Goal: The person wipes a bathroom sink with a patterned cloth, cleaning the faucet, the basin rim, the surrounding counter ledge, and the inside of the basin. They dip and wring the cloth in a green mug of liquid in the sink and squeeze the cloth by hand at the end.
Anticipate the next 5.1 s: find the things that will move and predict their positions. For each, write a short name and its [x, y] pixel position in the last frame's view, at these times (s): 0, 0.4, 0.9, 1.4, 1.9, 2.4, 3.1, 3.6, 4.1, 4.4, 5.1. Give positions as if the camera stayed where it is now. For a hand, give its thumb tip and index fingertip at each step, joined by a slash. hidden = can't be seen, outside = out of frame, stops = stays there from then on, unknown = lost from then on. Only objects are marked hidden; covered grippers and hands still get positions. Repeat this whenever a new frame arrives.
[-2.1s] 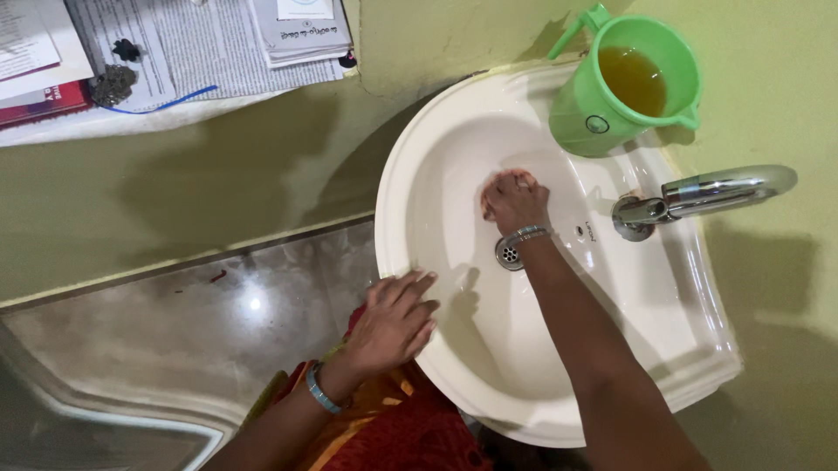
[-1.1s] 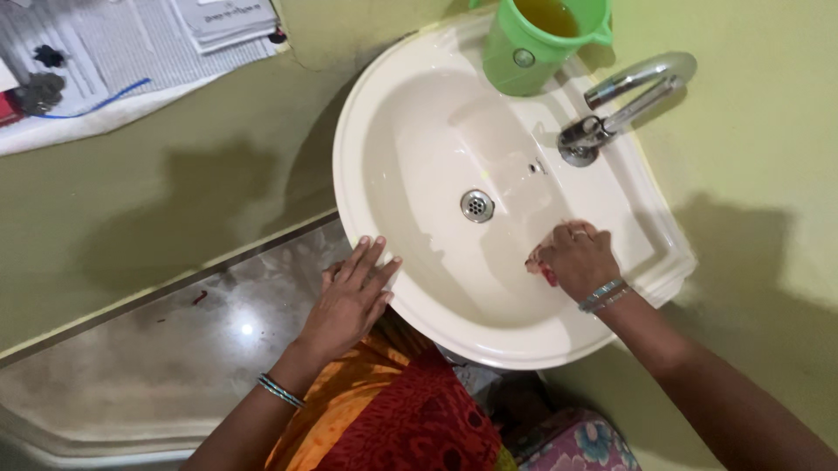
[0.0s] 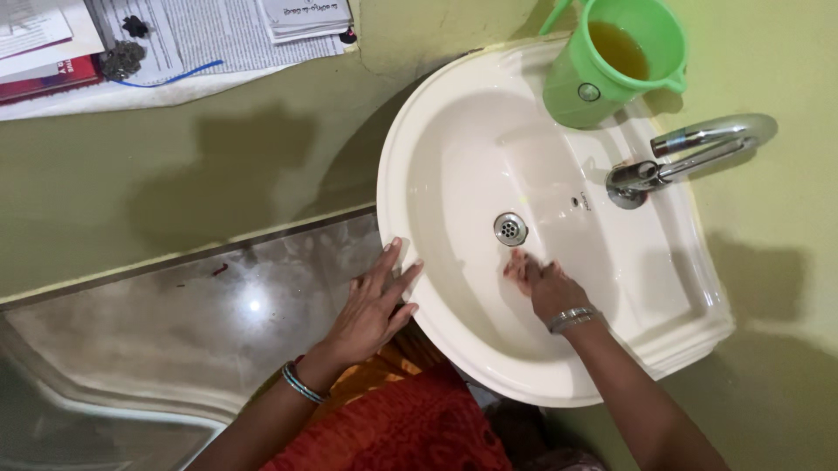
floral patterned cloth: [524, 271] [447, 275] [468, 147] [510, 239] [487, 307] [609, 274] [616, 206] [568, 185] [498, 229] [513, 224] [594, 198]
green plastic mug: [613, 62] [613, 62] [613, 62] [613, 62] [616, 48] [547, 130] [517, 220] stops
left hand: [418, 307]/[420, 261] [415, 301]/[390, 236] [409, 301]/[382, 237] [449, 237]/[447, 179] [601, 90]/[596, 53] [505, 165]/[499, 142] [476, 250]/[478, 234] [471, 263]/[487, 220] [474, 256]/[481, 226] [472, 254]/[482, 228] [475, 249]/[486, 222]
right hand: [538, 286]/[534, 266] [451, 309]/[445, 290] [473, 182]/[467, 159] [511, 264]/[512, 246] [490, 328]/[493, 304] [607, 297]/[620, 276] [593, 246]/[611, 216] [589, 213]/[598, 172] [513, 240]/[501, 213] [479, 218]/[483, 204] [653, 135]/[643, 99]

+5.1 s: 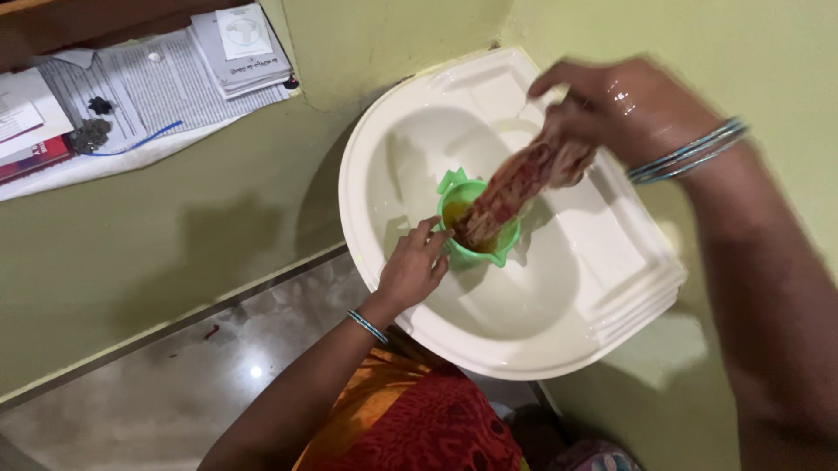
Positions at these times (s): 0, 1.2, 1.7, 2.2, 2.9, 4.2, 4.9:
floral patterned cloth: [521, 183] [501, 207] [575, 152] [548, 161] [458, 222] [520, 184] [479, 224]
left hand: [444, 258]/[449, 231] [455, 229]/[450, 199] [491, 190]/[479, 180] [447, 138]/[443, 140] [439, 241]/[447, 227] [549, 124]/[549, 131] [452, 231]/[464, 201]
right hand: [551, 121]/[537, 94] [531, 183]/[514, 183] [654, 129]/[689, 97] [774, 68]/[750, 72] [444, 234]/[444, 220] [544, 205]/[556, 172] [484, 228]/[486, 221]

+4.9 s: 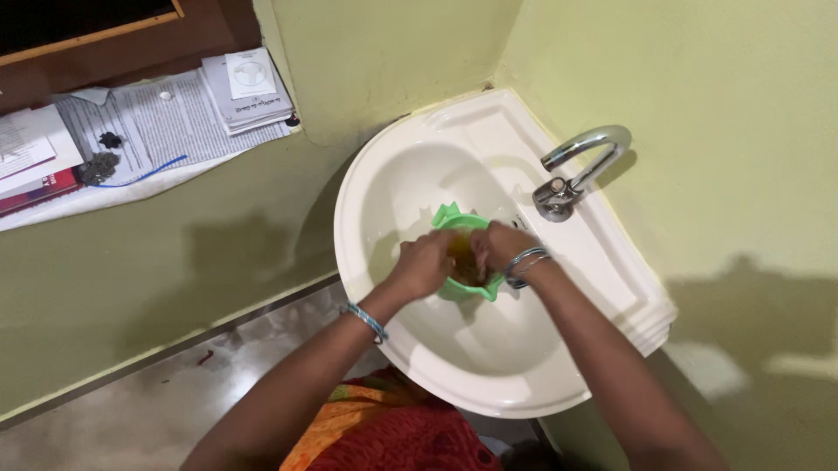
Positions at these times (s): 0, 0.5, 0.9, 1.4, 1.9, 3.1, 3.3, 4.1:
floral patterned cloth: [474, 259] [482, 242] [491, 221] [461, 260] hidden [532, 225] [495, 235] hidden
left hand: [447, 266]/[459, 236] [443, 284]/[440, 226] [452, 256]/[450, 215] [448, 255]/[452, 236] [443, 271]/[455, 242] [508, 231]/[519, 216] [515, 222]/[518, 206] [447, 282]/[457, 276]
right hand: [479, 262]/[481, 255] [457, 277]/[449, 260] [505, 185]/[506, 172] [457, 269]/[453, 254] [450, 257]/[448, 242] [578, 245]/[586, 218] [535, 260]/[544, 223] [442, 233]/[443, 223]

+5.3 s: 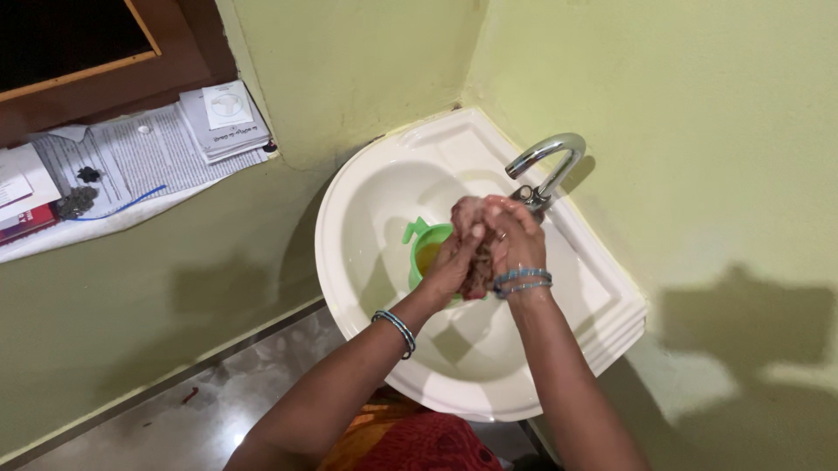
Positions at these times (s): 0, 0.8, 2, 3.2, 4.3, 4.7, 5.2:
floral patterned cloth: [474, 246] [477, 273] [508, 335] [478, 344] [501, 187] [487, 215] [436, 318]
left hand: [480, 225]/[484, 226] [483, 292]/[474, 287] [534, 326]/[528, 341] [498, 329]/[507, 327] [497, 187]/[499, 180] [479, 223]/[494, 209] [456, 323]/[445, 322]
right hand: [491, 213]/[494, 202] [494, 277]/[493, 260] [531, 323]/[537, 307] [517, 349]/[511, 304] [484, 188]/[492, 187] [476, 220]/[485, 212] [457, 311]/[459, 286]

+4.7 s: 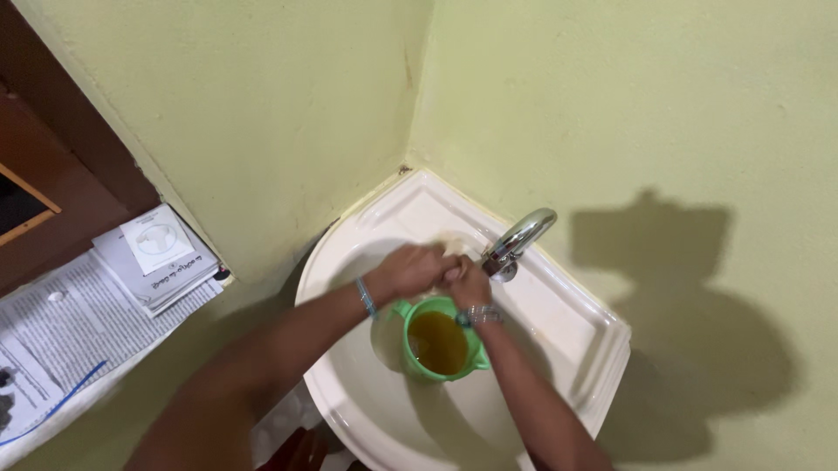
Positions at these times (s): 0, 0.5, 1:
floral patterned cloth: [452, 266] [432, 395] [488, 364]
left hand: [448, 279]/[458, 261] [454, 396]/[442, 395] [496, 385]/[480, 367]
right hand: [442, 272]/[447, 260] [450, 379]/[446, 354] [486, 357]/[494, 344]

